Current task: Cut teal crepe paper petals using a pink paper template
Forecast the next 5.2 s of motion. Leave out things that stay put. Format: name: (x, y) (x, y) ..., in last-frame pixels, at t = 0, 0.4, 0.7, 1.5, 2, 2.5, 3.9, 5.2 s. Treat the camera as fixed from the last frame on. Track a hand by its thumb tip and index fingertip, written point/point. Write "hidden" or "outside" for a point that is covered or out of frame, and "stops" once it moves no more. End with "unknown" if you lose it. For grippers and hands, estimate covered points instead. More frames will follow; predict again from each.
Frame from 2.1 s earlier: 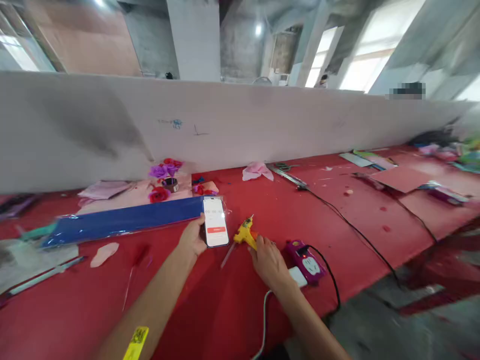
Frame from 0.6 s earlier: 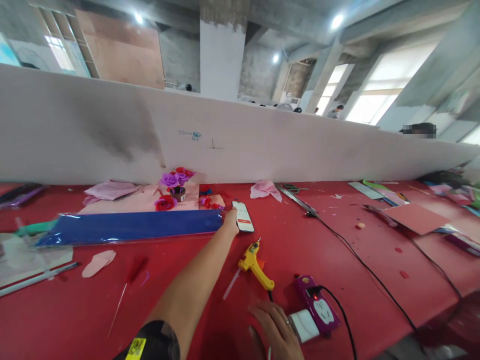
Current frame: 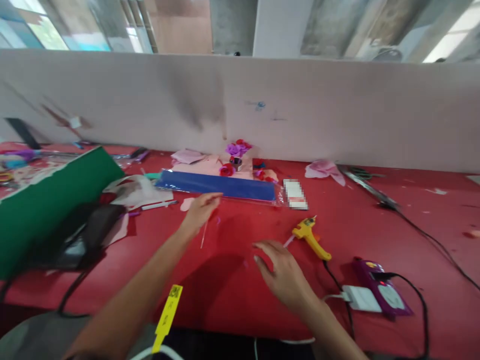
red paper flower piece: (216, 213) (210, 221) (207, 214) (209, 216) (220, 215) (225, 219) (221, 217) (238, 224)
left hand: (219, 201)/(222, 196) (189, 234)/(189, 238) (210, 216)/(198, 225) (209, 214)/(215, 214) (214, 218)/(218, 224) (214, 218)/(222, 215) (210, 212)/(214, 212) (222, 220)/(229, 223)
right hand: (259, 254)/(251, 245) (205, 236)/(209, 236) (213, 230)/(210, 230) (223, 227)/(220, 227) (219, 215)/(219, 214) (229, 211)/(226, 221) (227, 220)/(230, 219) (245, 206)/(240, 212)

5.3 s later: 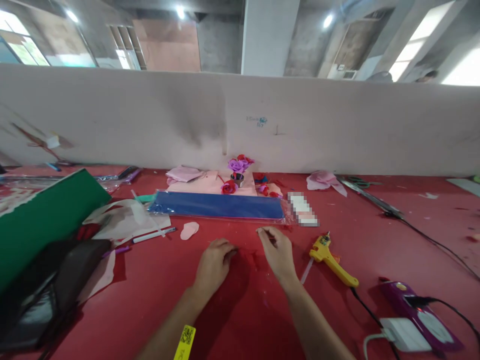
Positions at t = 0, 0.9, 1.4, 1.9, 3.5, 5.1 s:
plastic pack of crepe paper, dark blue on top: (219, 206) (209, 206) (202, 235) (189, 240) (195, 228) (194, 222)
left hand: (231, 250)/(240, 252) (220, 227)/(223, 217) (196, 239)/(196, 231) unknown
right hand: (261, 229)/(255, 233) (239, 216)/(234, 217) (250, 286)/(245, 281) (232, 276)/(227, 270) (243, 251)/(241, 253) (232, 251)/(230, 251)

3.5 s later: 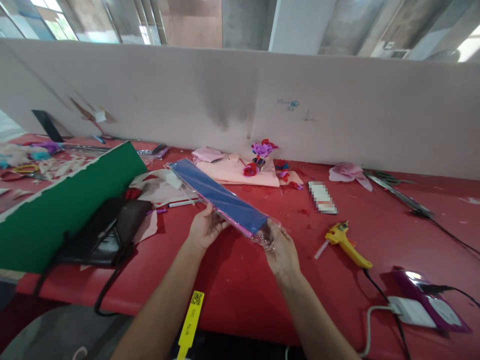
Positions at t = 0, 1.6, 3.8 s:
left hand: (213, 202)/(222, 204) (223, 202)/(218, 199) (201, 182)/(212, 181)
right hand: (267, 221)/(264, 224) (258, 219)/(254, 221) (273, 229)/(260, 229)

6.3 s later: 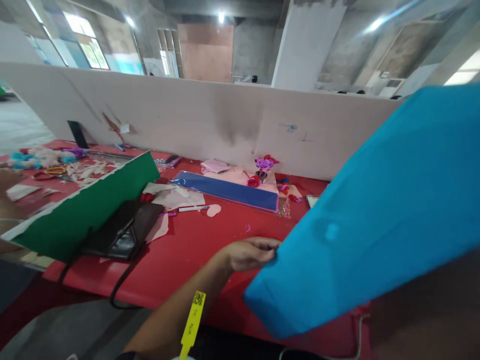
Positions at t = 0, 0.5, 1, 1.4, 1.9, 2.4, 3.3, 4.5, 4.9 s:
teal crepe paper sheet: (367, 220) (238, 199) (226, 204) (219, 221) (216, 224) (212, 220) (210, 219) (221, 219) (223, 219)
left hand: (278, 252)/(296, 258) (198, 179)/(202, 178) (246, 227)/(244, 238) (229, 243)/(223, 228) (196, 249)/(198, 234) (209, 250)/(214, 235) (203, 242)/(199, 234) (227, 259)/(229, 248) (224, 254)/(230, 251)

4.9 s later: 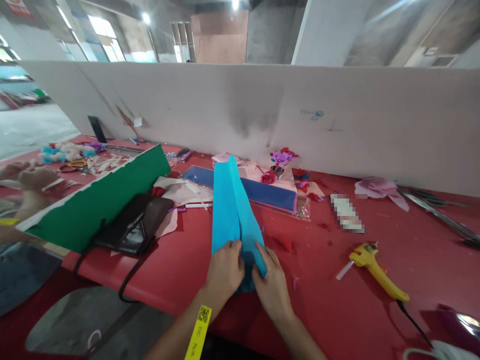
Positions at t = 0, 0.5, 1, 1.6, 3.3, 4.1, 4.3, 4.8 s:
plastic pack of crepe paper, dark blue on top: (251, 190) (251, 190) (251, 190) (251, 190) (251, 190) (245, 178) stops
teal crepe paper sheet: (234, 218) (227, 228) (231, 230) (220, 222) (210, 236) (207, 200) stops
left hand: (235, 257)/(241, 253) (189, 252)/(192, 246) (196, 261)/(194, 252) (196, 239)/(218, 239) (208, 226)/(203, 207) (257, 189)/(260, 183) (255, 192)/(262, 179) (252, 183)/(256, 181)
right hand: (259, 265)/(255, 242) (259, 263)/(258, 241) (269, 258)/(269, 237) (228, 279)/(211, 252) (275, 218)/(274, 215) (272, 183)/(270, 183) (271, 177)/(270, 176) (253, 193)/(253, 187)

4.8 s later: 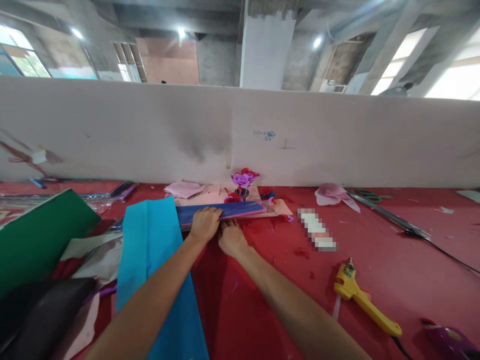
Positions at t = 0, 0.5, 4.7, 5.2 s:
plastic pack of crepe paper, dark blue on top: (203, 212) (202, 213) (224, 225) (224, 225)
teal crepe paper sheet: (152, 258) (152, 258) hidden (154, 313)
large pale pink paper sheet: (212, 195) (245, 224) (195, 201) (195, 201)
scissors with red and yellow handles: hidden hidden (300, 342) (303, 317)
right hand: (219, 230)/(219, 221) (222, 240)/(223, 233) outside/(286, 354) (327, 337)/outside

